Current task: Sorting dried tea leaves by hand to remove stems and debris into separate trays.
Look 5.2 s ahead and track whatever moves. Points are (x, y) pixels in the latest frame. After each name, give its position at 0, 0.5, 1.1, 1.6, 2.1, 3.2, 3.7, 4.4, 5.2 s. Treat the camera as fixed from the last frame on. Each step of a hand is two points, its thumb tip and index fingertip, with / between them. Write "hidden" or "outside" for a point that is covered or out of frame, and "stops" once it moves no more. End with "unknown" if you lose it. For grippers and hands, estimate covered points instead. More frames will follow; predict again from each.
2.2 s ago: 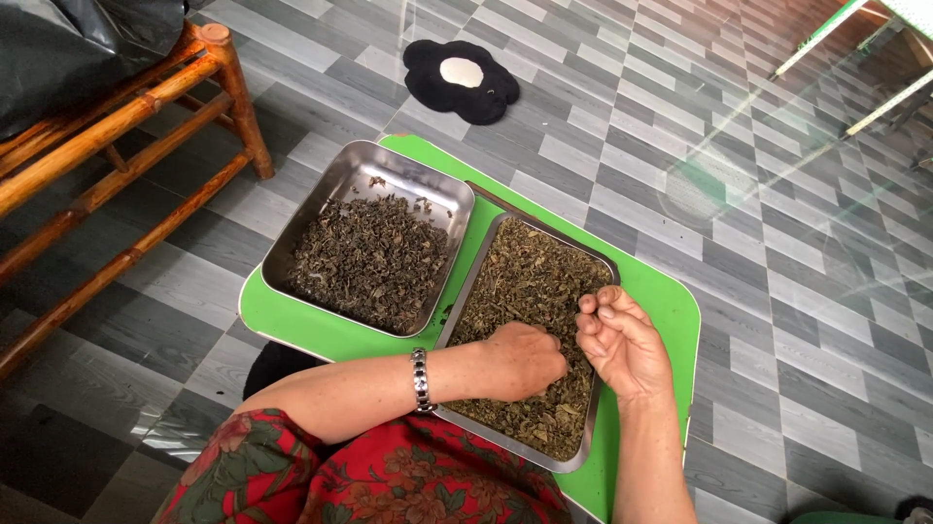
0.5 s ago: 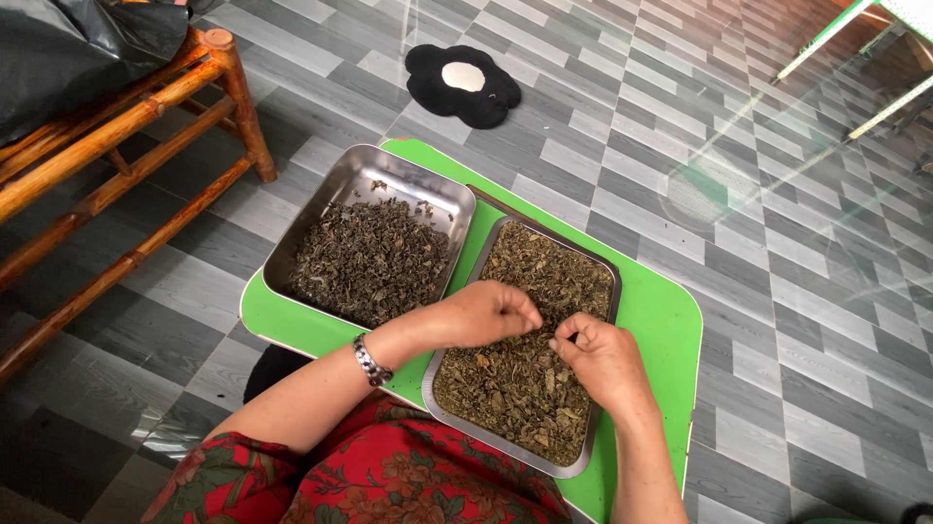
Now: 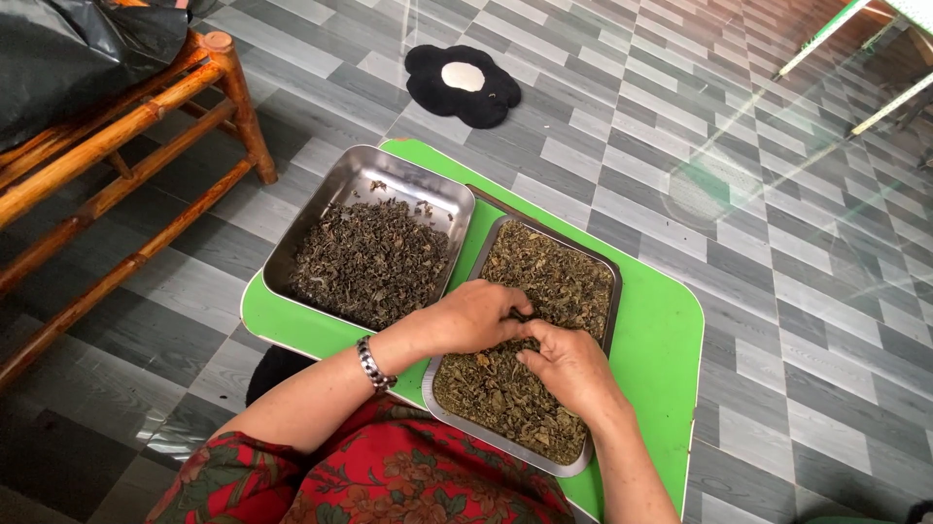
left hand: (527, 332)/(529, 322) (528, 268)/(537, 299) (511, 312)/(546, 306) (512, 302)/(532, 311) (522, 338)/(521, 341) (518, 294)/(535, 295) (494, 303)/(488, 309) (501, 341)/(508, 352) (513, 332)/(515, 332)
right hand: (525, 359)/(517, 350) (555, 345)/(548, 340) (552, 344)/(539, 332) (569, 335)/(557, 334) (573, 336)/(566, 331) (574, 334)/(564, 336) (589, 354)/(582, 358) (560, 360)/(548, 366) (558, 364)/(551, 357)

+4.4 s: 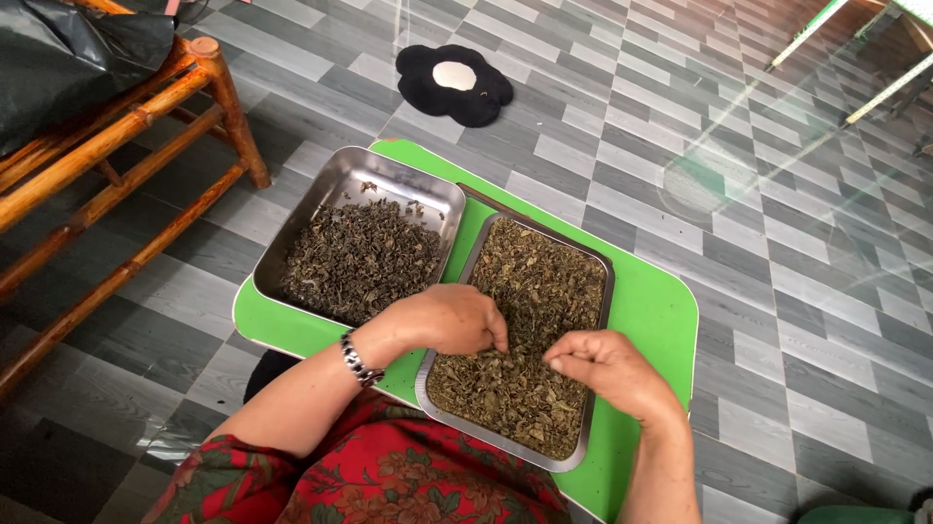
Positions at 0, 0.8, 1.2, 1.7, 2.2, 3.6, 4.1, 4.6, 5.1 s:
left hand: (492, 339)/(500, 351) (504, 330)/(507, 330) (453, 327)/(439, 329) (479, 343)/(470, 339) (484, 327)/(478, 319) (492, 330)/(491, 322) (491, 333)/(503, 335) (512, 357)/(513, 350) (496, 300)/(489, 311)
right hand: (553, 357)/(542, 363) (552, 361)/(544, 354) (552, 336)/(545, 335) (566, 316)/(557, 328) (549, 330)/(541, 320) (586, 314)/(587, 301) (520, 372)/(509, 375) (560, 338)/(547, 346) (548, 334)/(537, 338)

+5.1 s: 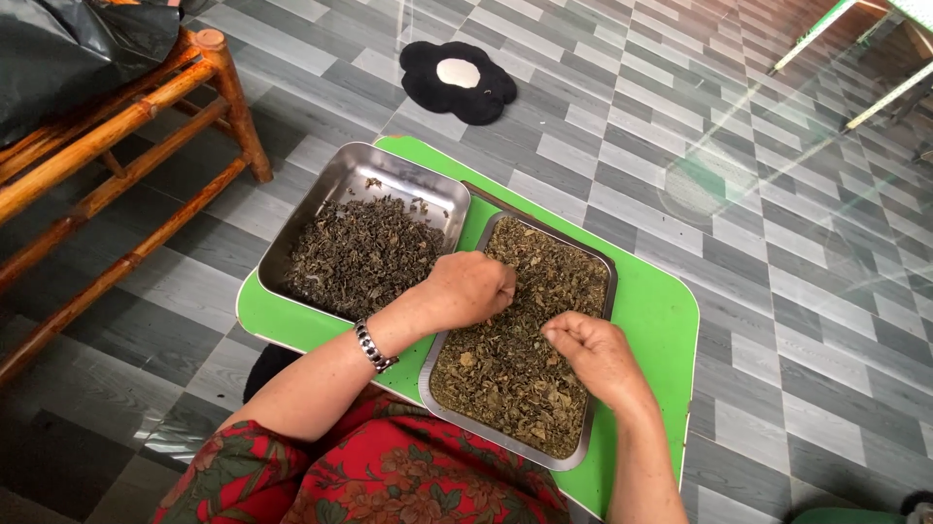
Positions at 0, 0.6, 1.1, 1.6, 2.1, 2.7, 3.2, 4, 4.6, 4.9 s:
left hand: (502, 296)/(495, 307) (496, 301)/(488, 312) (494, 316)/(488, 316) (492, 293)/(482, 294) (513, 311)/(517, 328) (499, 302)/(494, 320) (501, 328)/(506, 345) (499, 308)/(503, 319) (541, 360)/(545, 360) (537, 364)/(543, 363)
right hand: (553, 331)/(541, 335) (534, 335)/(525, 335) (587, 305)/(575, 311) (597, 299)/(575, 310) (555, 332)/(540, 334) (545, 344)/(533, 351) (547, 348)/(536, 361) (538, 340)/(532, 341) (569, 332)/(568, 324) (569, 331)/(567, 322)

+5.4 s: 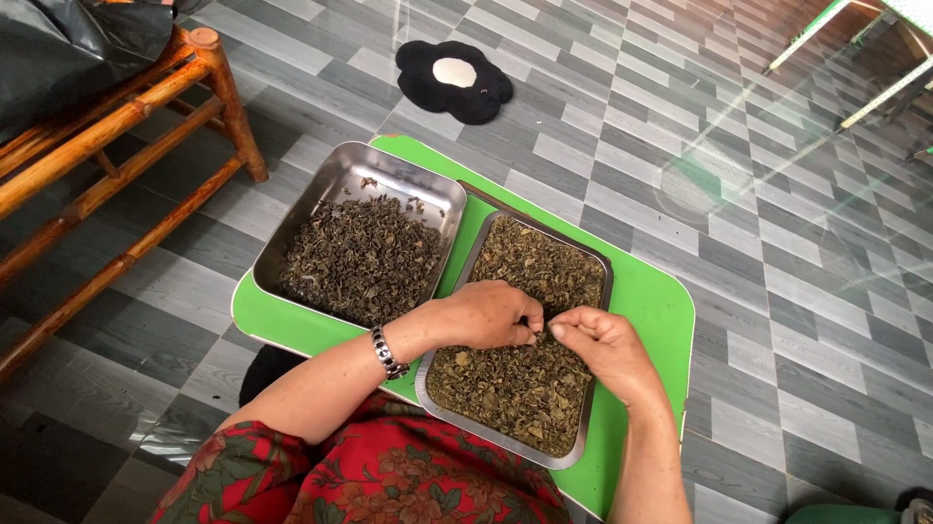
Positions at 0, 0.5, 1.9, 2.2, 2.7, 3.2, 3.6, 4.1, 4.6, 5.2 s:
left hand: (530, 343)/(531, 343) (534, 316)/(539, 328) (510, 305)/(527, 314) (511, 307)/(527, 315) (516, 298)/(537, 304) (525, 294)/(535, 303) (527, 292)/(531, 302) (524, 293)/(532, 302) (505, 281)/(515, 291) (386, 174)/(377, 174)
right hand: (555, 326)/(548, 327) (548, 340)/(544, 334) (522, 364)/(513, 353) (526, 353)/(519, 347) (558, 313)/(544, 330) (528, 360)/(521, 362) (535, 348)/(525, 346) (524, 353)/(518, 352) (573, 306)/(562, 312) (454, 205)/(443, 191)

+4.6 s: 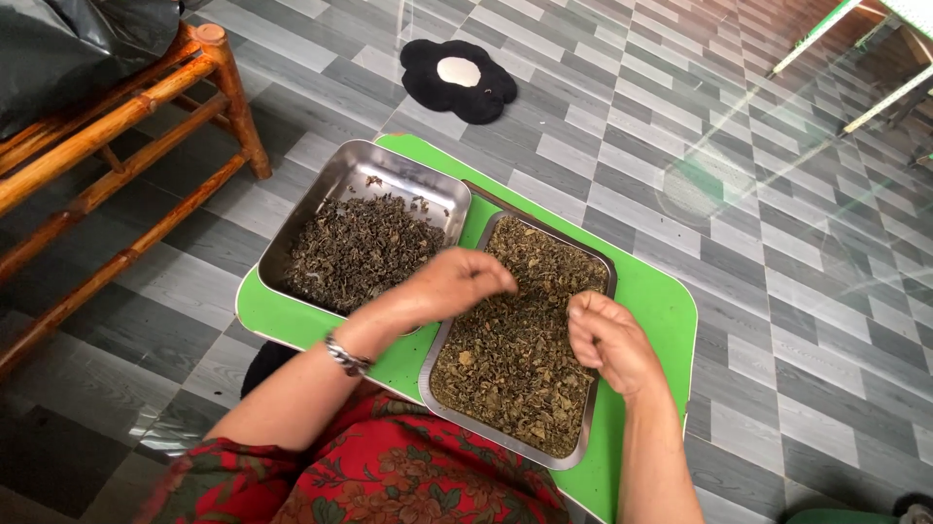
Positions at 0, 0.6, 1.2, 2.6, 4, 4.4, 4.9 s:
left hand: (508, 282)/(518, 292) (392, 174)/(381, 174) (451, 270)/(451, 266) (466, 261)/(457, 244) (522, 315)/(516, 310) (527, 306)/(526, 308) (537, 290)/(545, 302)
right hand: (575, 307)/(564, 313) (458, 206)/(447, 191) (510, 307)/(499, 304) (591, 313)/(558, 298) (561, 300)/(558, 299) stops

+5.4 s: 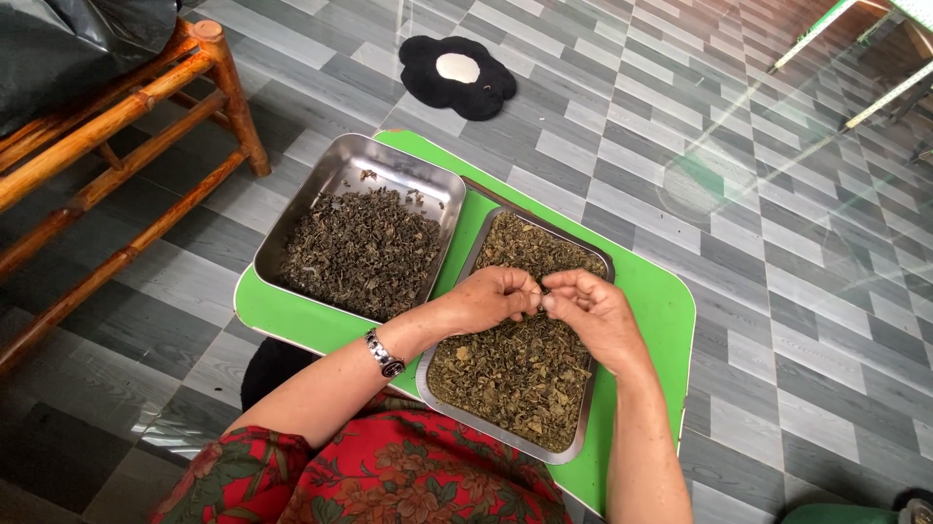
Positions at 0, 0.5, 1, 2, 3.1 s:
left hand: (538, 298)/(540, 308) (525, 290)/(528, 296) (503, 275)/(499, 269) (518, 289)/(510, 295) (496, 312)/(494, 308)
right hand: (549, 299)/(545, 283) (605, 271)/(596, 273) (605, 270)/(591, 270) (588, 305)/(580, 311) (547, 348)/(546, 344)

